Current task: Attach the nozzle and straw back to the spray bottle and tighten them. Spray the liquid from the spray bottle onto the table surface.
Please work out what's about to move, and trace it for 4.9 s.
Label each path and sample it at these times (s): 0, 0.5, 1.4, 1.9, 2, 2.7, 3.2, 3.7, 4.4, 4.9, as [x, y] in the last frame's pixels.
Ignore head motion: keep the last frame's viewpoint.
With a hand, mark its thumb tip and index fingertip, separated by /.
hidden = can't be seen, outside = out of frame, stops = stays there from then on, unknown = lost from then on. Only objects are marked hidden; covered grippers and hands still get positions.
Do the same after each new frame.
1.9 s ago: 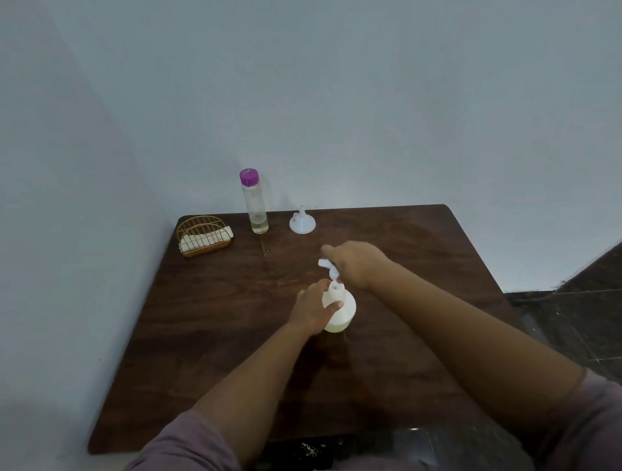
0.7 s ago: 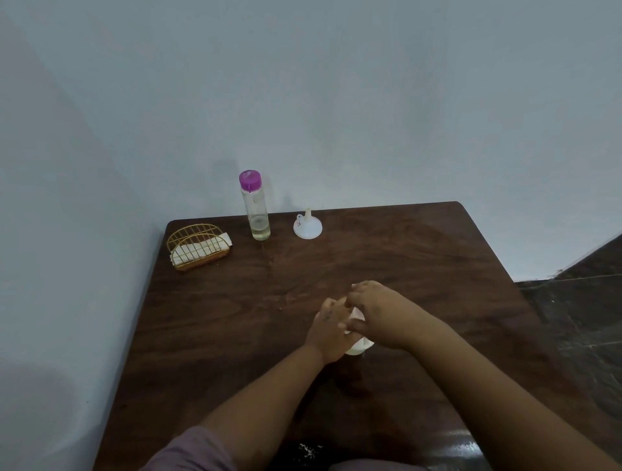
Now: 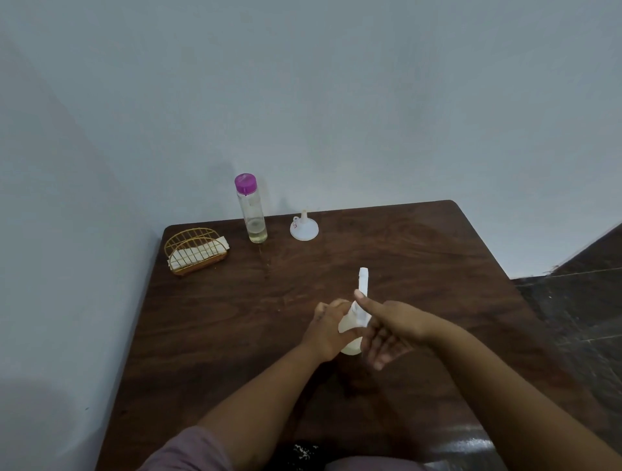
translucent white spray bottle: [351, 335] [359, 335] [353, 339] [357, 337] [353, 339] [351, 343] [353, 339] [410, 393] outside outside
white trigger nozzle with straw: [363, 286] [367, 297] [366, 301] [365, 299] [364, 301] [364, 300] [363, 300] [394, 311] [427, 408] [438, 407]
left hand: [367, 327]/[355, 303] [369, 327]/[357, 305] [363, 330]/[365, 312] [366, 330]/[362, 306] [361, 330]/[359, 307] [361, 338]/[359, 305] [366, 360]/[359, 312] [430, 407]/[408, 364] outside outside
right hand: [350, 296]/[367, 349] [355, 310]/[378, 298] [344, 291]/[365, 309] [355, 315]/[359, 305] [350, 314]/[360, 313] [349, 300]/[356, 310] [338, 312]/[363, 281] [374, 326]/[385, 318] [417, 447]/[406, 415] [426, 448]/[415, 410]

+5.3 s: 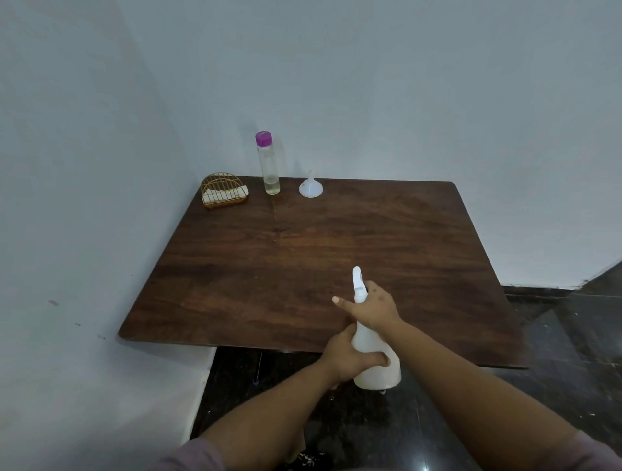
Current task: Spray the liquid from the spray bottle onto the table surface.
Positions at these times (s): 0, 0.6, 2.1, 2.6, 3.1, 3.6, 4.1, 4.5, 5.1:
translucent white spray bottle: [375, 356] [367, 337] [368, 342] [373, 334] [368, 319] [358, 303] [363, 323] [362, 323] [373, 330]
white trigger nozzle with straw: [359, 284] [343, 266] [359, 270] [358, 268] [357, 252] [354, 239] [348, 255] [355, 253] [369, 257]
left hand: [390, 357]/[377, 329] [385, 332]/[359, 308] [383, 345]/[371, 318] [385, 330]/[379, 318] [384, 319]/[371, 301] [372, 314]/[354, 278] [376, 327]/[364, 302] [380, 331]/[367, 305] [386, 339]/[379, 311]
right hand: [335, 295]/[357, 296] [328, 278]/[347, 285] [336, 283]/[354, 291] [334, 282]/[356, 275] [333, 261]/[349, 263] [331, 258]/[340, 254] [328, 267]/[344, 271] [336, 263]/[353, 267] [348, 264]/[364, 269]

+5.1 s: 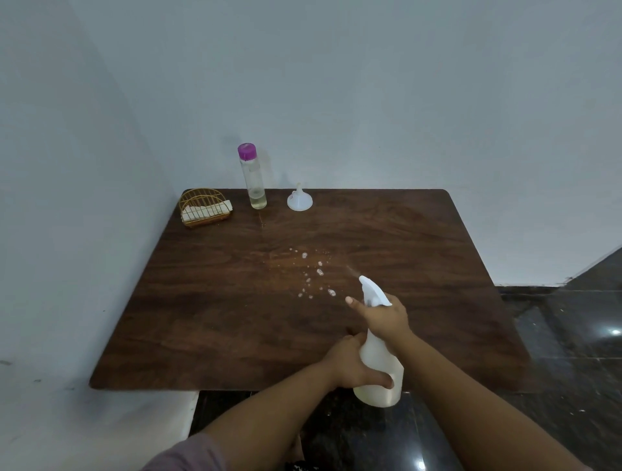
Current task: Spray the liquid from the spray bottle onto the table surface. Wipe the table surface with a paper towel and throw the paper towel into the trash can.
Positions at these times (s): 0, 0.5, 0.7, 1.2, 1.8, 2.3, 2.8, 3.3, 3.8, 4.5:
translucent white spray bottle: [379, 369] [406, 400] [419, 422] [429, 456] [375, 321] [353, 212] [347, 194] stops
white trigger nozzle with straw: [373, 291] [397, 316] [408, 334] [400, 367] [365, 261] [368, 169] [356, 162] stops
left hand: [396, 381]/[383, 344] [426, 416]/[410, 371] [444, 440]/[421, 388] outside/[423, 419] [394, 346]/[373, 295] [361, 223]/[342, 187] [326, 200]/[319, 180] [316, 210]/[308, 192] [247, 241]/[232, 227] [212, 256]/[189, 235]
right hand: [349, 295]/[365, 297] [370, 324]/[389, 319] [381, 343]/[398, 339] [378, 390]/[389, 376] [367, 337]/[367, 292] [345, 198]/[357, 193] [343, 180]/[361, 175] [345, 202]/[361, 198] [277, 223]/[274, 226] [226, 196]/[228, 194]

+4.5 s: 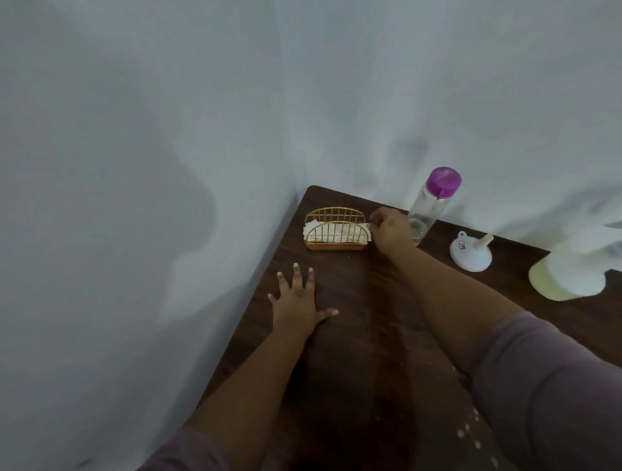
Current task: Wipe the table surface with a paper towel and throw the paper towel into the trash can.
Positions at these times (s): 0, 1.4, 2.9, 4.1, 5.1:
white paper towel: [350, 232] [445, 306] [428, 324] [381, 380] outside
left hand: [337, 310]/[310, 266] [369, 332]/[349, 295] [381, 361]/[363, 333] [373, 433]/[355, 395] outside
right hand: [370, 222]/[372, 217] [490, 281]/[475, 278] [395, 348]/[415, 314] [358, 425]/[372, 374] outside

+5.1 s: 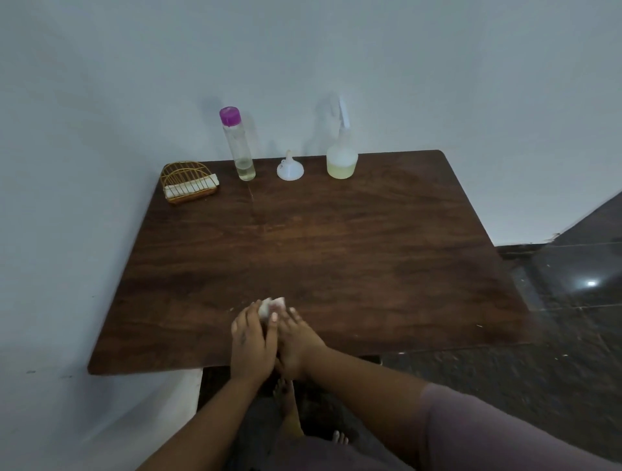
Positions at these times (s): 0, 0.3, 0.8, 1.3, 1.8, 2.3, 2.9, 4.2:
white paper towel: [272, 308] [365, 275] [282, 310] [235, 284] [320, 311] [286, 341] [319, 291] [509, 215]
left hand: [272, 316]/[260, 302] [267, 326]/[253, 313] [256, 324]/[241, 309] [167, 332]/[154, 320] [195, 330]/[182, 311] [235, 336]/[219, 303] [313, 273]/[318, 287] [487, 196]/[485, 184]
right hand: [264, 351]/[264, 309] [343, 300]/[362, 272] [259, 355]/[281, 310] [209, 319]/[236, 283] [288, 337]/[324, 311] [266, 370]/[287, 344] [323, 291]/[325, 284] [526, 228]/[528, 221]

